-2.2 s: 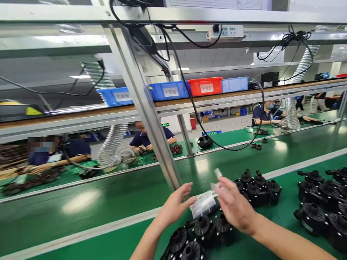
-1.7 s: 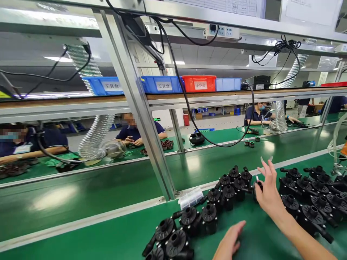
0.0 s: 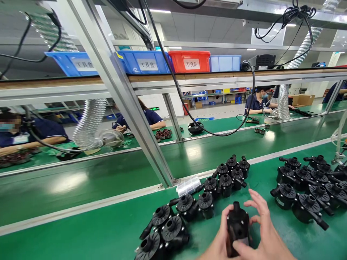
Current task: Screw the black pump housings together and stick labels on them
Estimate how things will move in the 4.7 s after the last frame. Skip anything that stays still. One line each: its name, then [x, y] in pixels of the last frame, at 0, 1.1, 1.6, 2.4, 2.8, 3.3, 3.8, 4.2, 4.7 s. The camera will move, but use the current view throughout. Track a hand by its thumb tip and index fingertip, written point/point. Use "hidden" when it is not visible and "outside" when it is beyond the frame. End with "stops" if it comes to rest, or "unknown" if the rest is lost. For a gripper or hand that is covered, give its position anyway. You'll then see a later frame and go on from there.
black pump housing: [238, 227] [265, 161] stops
black pump housing: [244, 168] [259, 179] [234, 222] [233, 221] [232, 221] [244, 189] stops
black pump housing: [237, 178] [237, 178] [237, 178] [237, 178] [237, 178] [237, 178] [239, 169] [236, 223] [229, 215]
small silver label: [242, 242] hidden [270, 159] [270, 159] [270, 159] hidden hidden hidden hidden
small silver label: hidden hidden [239, 219] [235, 227] [235, 228] hidden hidden hidden hidden
small silver label: hidden hidden [244, 188] [241, 194] [251, 182] [263, 170] [239, 145] [238, 170] [234, 217]
left hand: outside/[237, 207] [239, 238]/[230, 199] [244, 252]/[228, 201] [246, 244]/[229, 205] [246, 249]/[230, 206] outside/[235, 208] [234, 231]/[226, 201] [239, 249]/[226, 201] [235, 237]/[220, 199]
right hand: [243, 234]/[250, 201] [257, 175]/[261, 154] [243, 208]/[247, 190] [236, 216]/[243, 196] [239, 225]/[245, 192] [257, 194]/[264, 171] [239, 164]/[241, 148] [234, 191]/[240, 174] [232, 208]/[239, 220]

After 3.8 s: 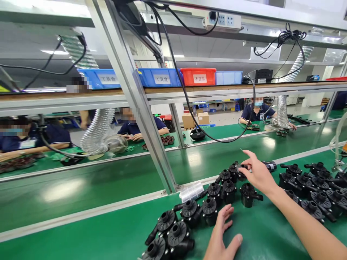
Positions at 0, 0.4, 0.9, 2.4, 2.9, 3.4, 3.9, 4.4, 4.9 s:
black pump housing: [242, 173] [240, 226] [233, 218] [246, 197] hidden hidden hidden hidden hidden
small silver label: [242, 150] [240, 174] [238, 220] hidden hidden hidden hidden hidden hidden
left hand: [238, 236]/[229, 206] [244, 252]/[230, 206] [239, 240]/[224, 203] unknown
right hand: [241, 169]/[244, 153] [237, 194]/[242, 178] [236, 210]/[243, 223] [246, 197]/[247, 189] [216, 182]/[214, 175] [197, 182]/[194, 179] [196, 179]/[197, 180] [194, 178]/[194, 179] [193, 177]/[195, 180]

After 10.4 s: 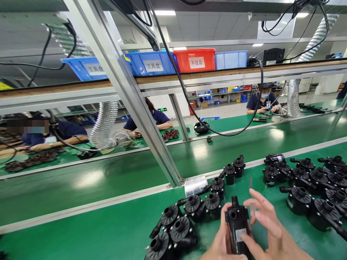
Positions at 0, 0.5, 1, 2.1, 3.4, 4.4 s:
black pump housing: [239, 227] [269, 196] [275, 186] [275, 186] hidden hidden
black pump housing: [230, 174] [230, 174] [230, 174] [238, 228] [259, 190] [259, 190]
black pump housing: [218, 188] [218, 188] [218, 188] [218, 188] [218, 188] [235, 226]
small silver label: [253, 210] [275, 171] hidden [242, 233] hidden hidden
small silver label: [257, 180] [264, 181] hidden [245, 193] [265, 172] [241, 176]
left hand: outside/[233, 204] [249, 257]/[239, 213] [244, 248]/[231, 206] outside/[230, 212] outside/[237, 211] outside/[233, 203]
right hand: [248, 232]/[254, 207] [263, 202]/[263, 189] [239, 157]/[244, 142] [243, 219]/[247, 197] [260, 199]/[263, 177] [240, 198]/[242, 185]

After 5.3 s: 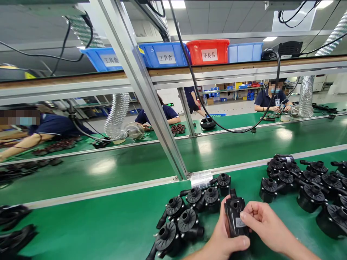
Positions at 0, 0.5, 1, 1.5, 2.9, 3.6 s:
black pump housing: [236, 217] [237, 217] [237, 217] [250, 204] [252, 174] [252, 174]
left hand: [247, 249]/[232, 199] [249, 251]/[237, 200] [249, 251]/[238, 203] outside/[237, 203] [198, 175]/[197, 171] [196, 172]/[196, 172]
right hand: [239, 212]/[245, 224] [239, 215]/[245, 225] [240, 218]/[244, 223] [247, 205]/[247, 190] [206, 172]/[206, 171] [202, 170]/[200, 168]

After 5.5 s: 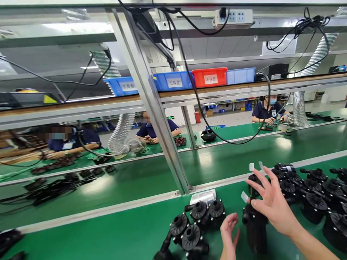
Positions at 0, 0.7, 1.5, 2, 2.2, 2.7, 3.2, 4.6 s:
black pump housing: [255, 225] [242, 228] [245, 230] [259, 197] [280, 199] [280, 199] [280, 199] hidden
black pump housing: [217, 213] [217, 213] [217, 213] [217, 213] [216, 215] [246, 239] [238, 226] [252, 208]
small silver label: [245, 197] [247, 233] [247, 235] hidden hidden hidden hidden hidden
small silver label: [261, 166] [256, 183] [254, 183] [253, 179] [252, 176] [251, 171] [242, 229] hidden
small silver label: [252, 167] [248, 187] [247, 189] [247, 190] [218, 175] [246, 173] [243, 190] [241, 194]
right hand: [253, 196]/[262, 169] [252, 224]/[258, 189] [252, 233]/[259, 192] [253, 212]/[246, 193] [217, 210]/[220, 179] [244, 200]/[255, 177] [243, 217]/[246, 194] [246, 222]/[242, 197]

